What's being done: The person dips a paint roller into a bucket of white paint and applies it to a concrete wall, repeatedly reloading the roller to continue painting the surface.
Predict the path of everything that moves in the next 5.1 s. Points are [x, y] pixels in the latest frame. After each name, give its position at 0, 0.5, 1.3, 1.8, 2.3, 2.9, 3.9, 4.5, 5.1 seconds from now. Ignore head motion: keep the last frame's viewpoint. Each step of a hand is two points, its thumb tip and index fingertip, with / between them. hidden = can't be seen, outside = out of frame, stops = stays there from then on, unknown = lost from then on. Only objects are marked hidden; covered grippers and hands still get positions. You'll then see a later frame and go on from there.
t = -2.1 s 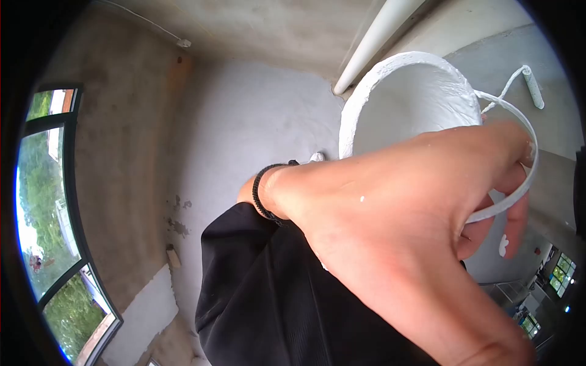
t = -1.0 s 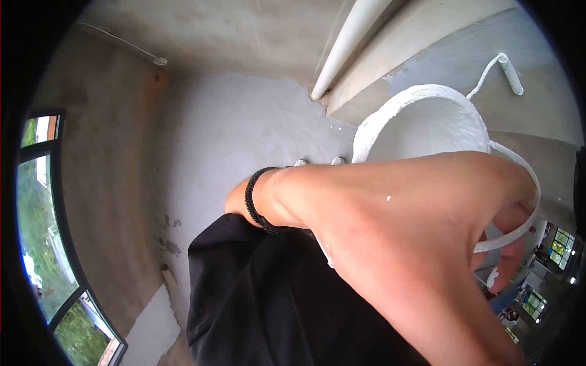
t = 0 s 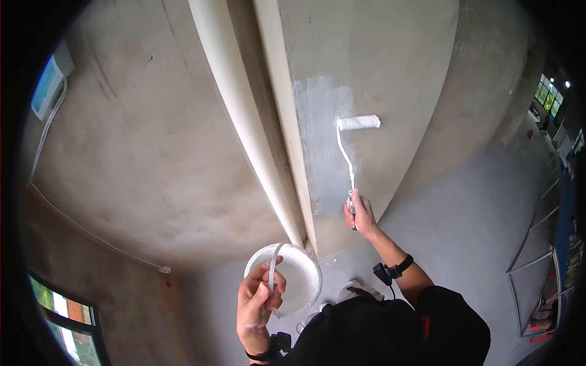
white paint bucket: [287, 279] [274, 282] [288, 269] [288, 271] [287, 278] [293, 277] [292, 272] stops
small paint roller: [350, 165] [349, 154] [344, 176] [344, 176] [355, 229] [328, 283] [314, 271] stops
left hand: [262, 285]/[279, 260] [249, 267]/[266, 261] [256, 253]/[275, 251] [262, 248]/[279, 248] [268, 252]/[283, 253] [281, 257]/[291, 257] [274, 262]/[281, 258] stops
right hand: [357, 190]/[351, 210] [356, 182]/[352, 202] [353, 197]/[351, 214] [354, 199]/[355, 218] [371, 247]/[377, 263] [353, 285]/[375, 283] [397, 194]/[367, 195] [493, 161]/[425, 84] [498, 196]/[429, 86]

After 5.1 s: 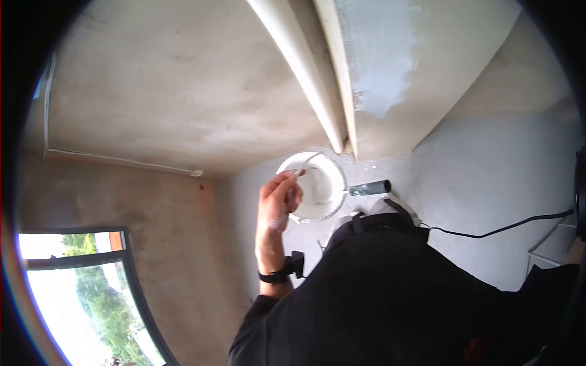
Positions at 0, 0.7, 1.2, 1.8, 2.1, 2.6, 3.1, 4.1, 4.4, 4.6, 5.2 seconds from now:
white paint bucket: [313, 187] [310, 187] [307, 188] [305, 186] [305, 192] [302, 194] [292, 190] [307, 178] [295, 173] [298, 173] [308, 180]
small paint roller: [341, 192] [338, 195] [336, 196] [332, 197] [333, 198] [329, 198] [317, 194] [334, 182] [349, 168] [369, 157] [376, 148]
left hand: [292, 178]/[303, 173] [293, 176]/[304, 173] [289, 175]/[299, 173] [286, 174]/[299, 172] [287, 176]/[299, 174] [287, 178]/[298, 175] [290, 173]/[301, 171] [296, 163]/[302, 163] [280, 159]/[289, 162] [283, 161]/[290, 162] [292, 167]/[299, 170]

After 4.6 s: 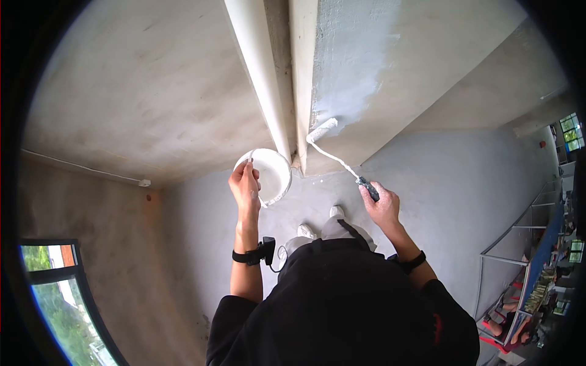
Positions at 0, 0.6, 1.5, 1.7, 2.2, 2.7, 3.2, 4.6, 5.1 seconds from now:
white paint bucket: [266, 177] [274, 185] [272, 188] [272, 185] [277, 187] [272, 189] stops
small paint roller: [340, 161] [341, 155] [348, 150] [357, 147] [353, 120] [364, 64] [374, 4] [354, 5] outside
left hand: [249, 163]/[257, 165] [258, 172]/[265, 175] stops
right hand: [363, 188]/[368, 188] [348, 180]/[354, 182] [358, 171]/[357, 187] [367, 172]/[364, 187] [365, 163]/[363, 170] [374, 112]/[357, 125] [385, 55]/[367, 73] [361, 52]/[348, 69] [351, 41]/[340, 62]

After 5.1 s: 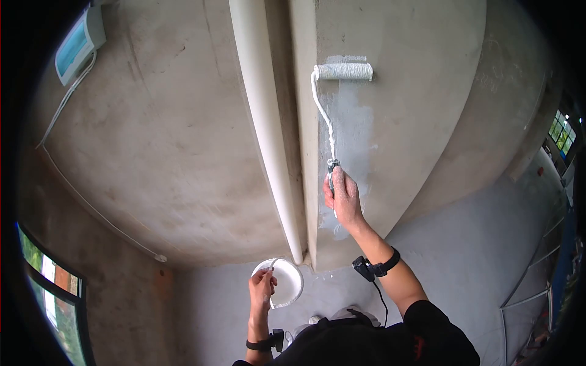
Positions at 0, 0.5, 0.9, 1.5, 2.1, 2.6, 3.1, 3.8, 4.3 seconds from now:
small paint roller: [329, 124] [329, 144] [329, 125] [330, 105] [328, 167] [325, 217] [324, 240] [323, 251] [327, 240]
right hand: [337, 169]/[330, 186] [339, 184]/[331, 201] [340, 168]/[330, 185] [342, 147]/[331, 166] [337, 203]/[330, 218] [333, 244]/[329, 258] [333, 261]/[330, 276] [331, 264]/[330, 276] [336, 254]/[334, 269]

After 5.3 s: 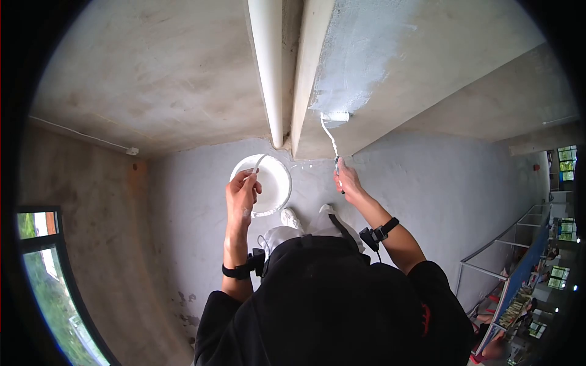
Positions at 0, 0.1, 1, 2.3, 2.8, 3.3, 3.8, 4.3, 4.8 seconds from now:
white paint bucket: [264, 186] [263, 186] [259, 185] [263, 191] [271, 196] [288, 185] [288, 181] [278, 171] [282, 172]
small paint roller: [332, 142] [329, 144] [352, 139] [407, 91] [393, 94] [366, 121] [357, 154] [330, 185] [297, 178]
left hand: [253, 175]/[258, 172] [253, 175]/[257, 172] [251, 174]/[256, 172] [254, 177]/[260, 176] [255, 179]/[261, 183] [268, 169]/[274, 173] [267, 166]/[273, 171] [266, 155]/[271, 160] [270, 158]/[275, 167]
right hand: [340, 157]/[336, 174] [335, 156]/[332, 172] [362, 159]/[355, 176] [410, 138]/[392, 155] [400, 140]/[389, 156] [374, 151]/[368, 161] [376, 178]/[374, 189] [375, 186]/[385, 195] [325, 182]/[328, 173]

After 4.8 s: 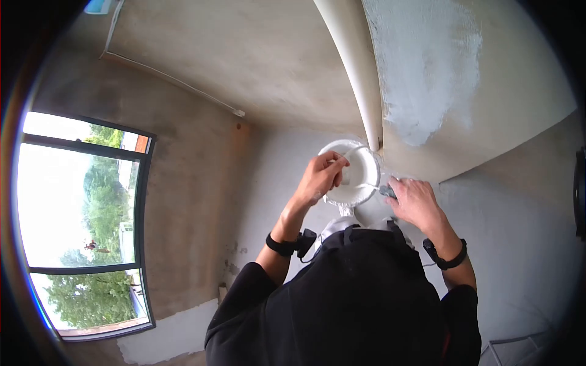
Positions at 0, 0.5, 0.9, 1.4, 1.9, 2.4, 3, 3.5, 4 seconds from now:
small paint roller: [366, 185] [362, 191] [356, 193] [360, 181] [364, 175] [364, 180] [375, 176] [384, 172] [386, 171]
left hand: [343, 159]/[347, 168] [345, 156]/[347, 166] [343, 156]/[345, 164] [341, 156]/[342, 164] [346, 154]/[347, 163] [337, 158]/[339, 165] [331, 155]/[333, 161] [329, 154]/[331, 158] [329, 155]/[329, 159]
right hand: [389, 198]/[396, 191] [385, 202]/[388, 197] [382, 202]/[390, 203] [393, 192]/[397, 203] [387, 195]/[391, 193] [387, 196]/[389, 198] [402, 204]/[403, 194] [409, 206]/[411, 193] [413, 205]/[415, 193]

